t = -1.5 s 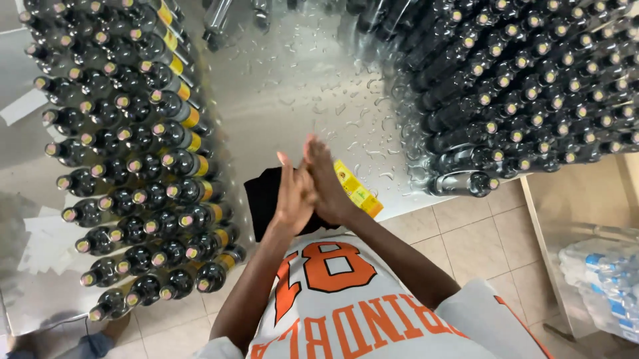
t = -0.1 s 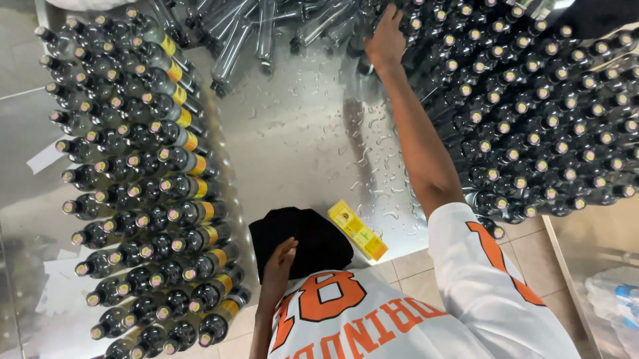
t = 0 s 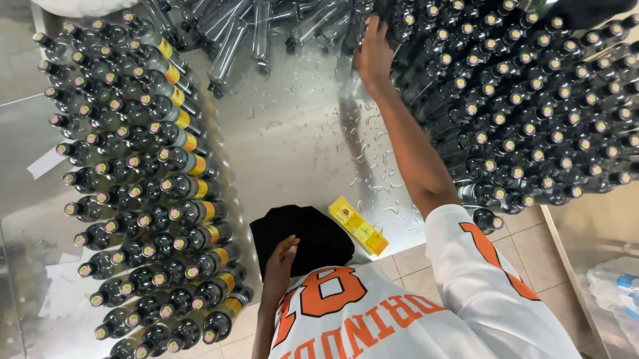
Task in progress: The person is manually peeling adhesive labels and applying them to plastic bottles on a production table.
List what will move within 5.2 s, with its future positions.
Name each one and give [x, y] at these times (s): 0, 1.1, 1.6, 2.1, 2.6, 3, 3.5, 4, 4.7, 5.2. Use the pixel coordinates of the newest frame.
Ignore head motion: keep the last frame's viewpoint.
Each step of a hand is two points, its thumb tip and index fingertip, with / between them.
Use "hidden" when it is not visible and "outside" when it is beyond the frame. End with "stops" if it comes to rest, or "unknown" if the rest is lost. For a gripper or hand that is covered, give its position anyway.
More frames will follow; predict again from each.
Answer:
clear plastic bottle: [373, 40] [294, 241] [297, 238] [293, 240] stops
yellow adhesive label: hidden hidden hidden [354, 223] [345, 242] [348, 247] [350, 257] [323, 248] [335, 256] [319, 266]
left hand: [294, 248]/[295, 236] [285, 263]/[281, 247] [291, 258]/[288, 243] [290, 259]/[286, 242] [327, 243]/[321, 223] [333, 245]/[328, 229] [334, 246]/[335, 236] [304, 235]/[299, 219] [326, 268]/[331, 243] [284, 255]/[294, 244]
right hand: [355, 43]/[367, 25] [280, 225]/[289, 209] [286, 220]/[300, 201] [344, 230]/[350, 222] [355, 237]/[354, 229] [339, 250]/[347, 231] [351, 240]/[348, 233] [363, 254]/[362, 243] [342, 250]/[343, 245] [330, 261]/[323, 251]

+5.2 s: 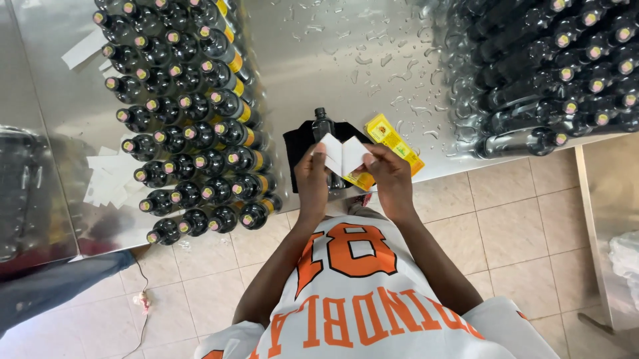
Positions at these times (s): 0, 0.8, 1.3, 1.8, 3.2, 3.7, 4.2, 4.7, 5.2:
yellow adhesive label: [356, 163] [378, 136] [356, 147] [321, 153] [331, 148] stops
white label backing paper: [332, 154] [115, 190] hidden hidden hidden hidden hidden hidden hidden
left hand: [321, 151]/[330, 144] [82, 212]/[88, 210] [298, 190]/[295, 167] [311, 166]/[306, 159] [319, 147]/[316, 152] stops
right hand: [368, 158]/[362, 148] [399, 135]/[397, 127] [374, 151]/[368, 147] [338, 177]/[333, 173] [338, 144]/[343, 145] [338, 144]/[343, 145] [339, 145]/[344, 146] [338, 147]/[344, 145] [335, 150]/[342, 145]

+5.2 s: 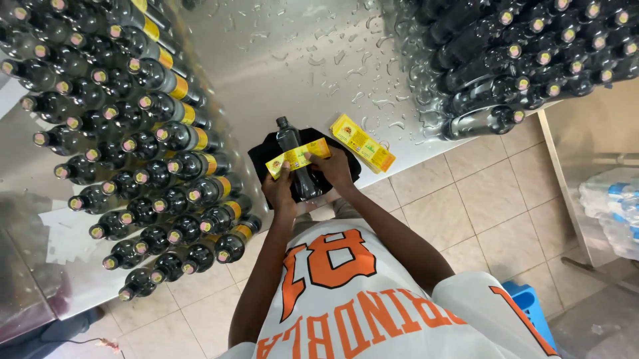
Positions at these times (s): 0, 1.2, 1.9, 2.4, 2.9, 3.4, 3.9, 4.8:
clear plastic bottle: [297, 158] [308, 153] [289, 164] [306, 159] [322, 151] [356, 141] [361, 139] [314, 131]
yellow adhesive label: [298, 158] [323, 168] [307, 165] [314, 168] [332, 161] [367, 152] [370, 147] [332, 134]
left hand: [289, 160]/[284, 164] [291, 164]/[295, 153] [289, 166]/[272, 149] [324, 175]/[293, 144] [341, 170]/[313, 139] [365, 146]/[336, 120] [389, 150]/[350, 129] [336, 124]/[299, 114]
right hand: [305, 157]/[311, 149] [301, 194]/[320, 174] [298, 211]/[308, 183] [319, 199]/[333, 173] [334, 191]/[352, 161] [366, 179]/[384, 144] [379, 172]/[393, 138] [345, 154]/[354, 125]

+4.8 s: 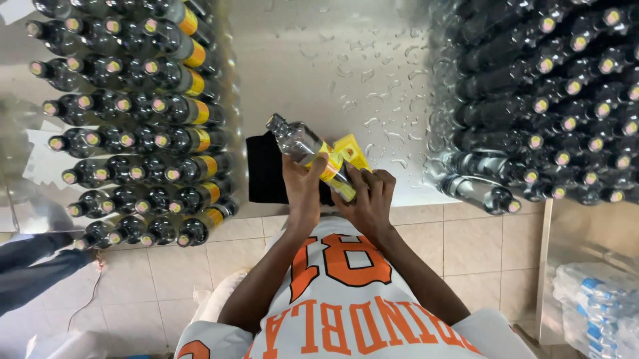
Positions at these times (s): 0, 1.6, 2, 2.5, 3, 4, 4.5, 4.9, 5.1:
stack of yellow labels: [350, 158] [350, 158] [352, 168] [358, 172] [353, 174] [360, 174] [375, 192] [431, 220] [560, 206]
black cloth: [285, 170] [285, 170] [285, 170] [285, 170] [285, 170] [285, 170] [296, 166] [291, 171] [299, 170]
left hand: [331, 159]/[301, 134] [271, 161]/[264, 139] [271, 156]/[256, 132] [362, 154]/[349, 141] [349, 170]/[344, 150] [369, 166]/[367, 154] [330, 173]/[326, 162] [331, 204]/[324, 166] [334, 189]/[337, 165]
right hand: [332, 186]/[350, 165] [276, 11]/outside [353, 174]/[364, 148] [354, 194]/[368, 173] [354, 192]/[366, 174] [350, 188]/[373, 169] [355, 203]/[378, 191] [419, 236]/[441, 214] [536, 223]/[568, 215]

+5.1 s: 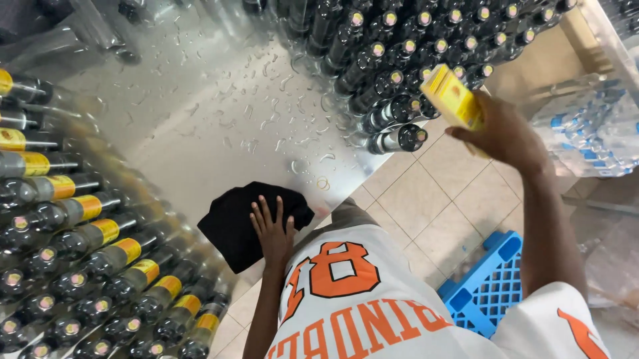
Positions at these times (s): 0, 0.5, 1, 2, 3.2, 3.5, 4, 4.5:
stack of yellow labels: [456, 106] outside outside outside hidden hidden outside outside
black cloth: [253, 222] [294, 196] [301, 191] [305, 189] [295, 186] stops
clear plastic bottle: [396, 140] [396, 140] [396, 140] [396, 140] [368, 172] [296, 188] stops
left hand: [291, 217]/[278, 196] [327, 179]/[313, 164] [331, 173]/[316, 158] [329, 175]/[316, 159] [290, 213]/[270, 198] [284, 217]/[269, 201] [278, 217]/[255, 204] [277, 207]/[271, 196]
right hand: [447, 133]/[466, 108] [473, 26]/outside [471, 20]/outside outside [356, 173]/[386, 140] [272, 181]/[283, 160] [339, 180]/[337, 170] outside

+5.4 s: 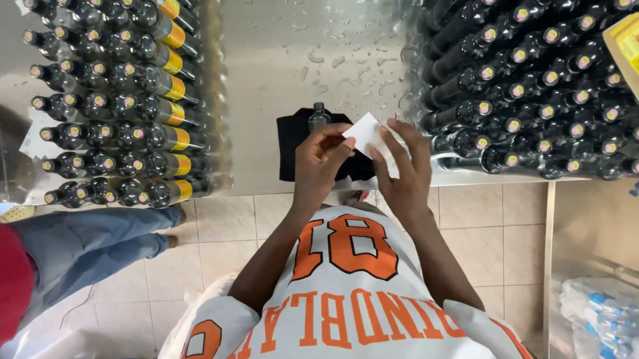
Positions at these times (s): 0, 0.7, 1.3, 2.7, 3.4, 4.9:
yellow adhesive label: [366, 137] [343, 155] [345, 144] [322, 125] [280, 145] [311, 159]
left hand: [354, 142]/[350, 128] [324, 137]/[328, 133] [335, 124]/[333, 102] [18, 163]/[17, 164] [284, 163]/[272, 133] [292, 152]/[291, 153]
right hand: [374, 146]/[383, 128] [369, 145]/[371, 142] [369, 131]/[367, 128] [337, 120]/[338, 108] [290, 140]/[292, 134] [323, 154]/[326, 156]

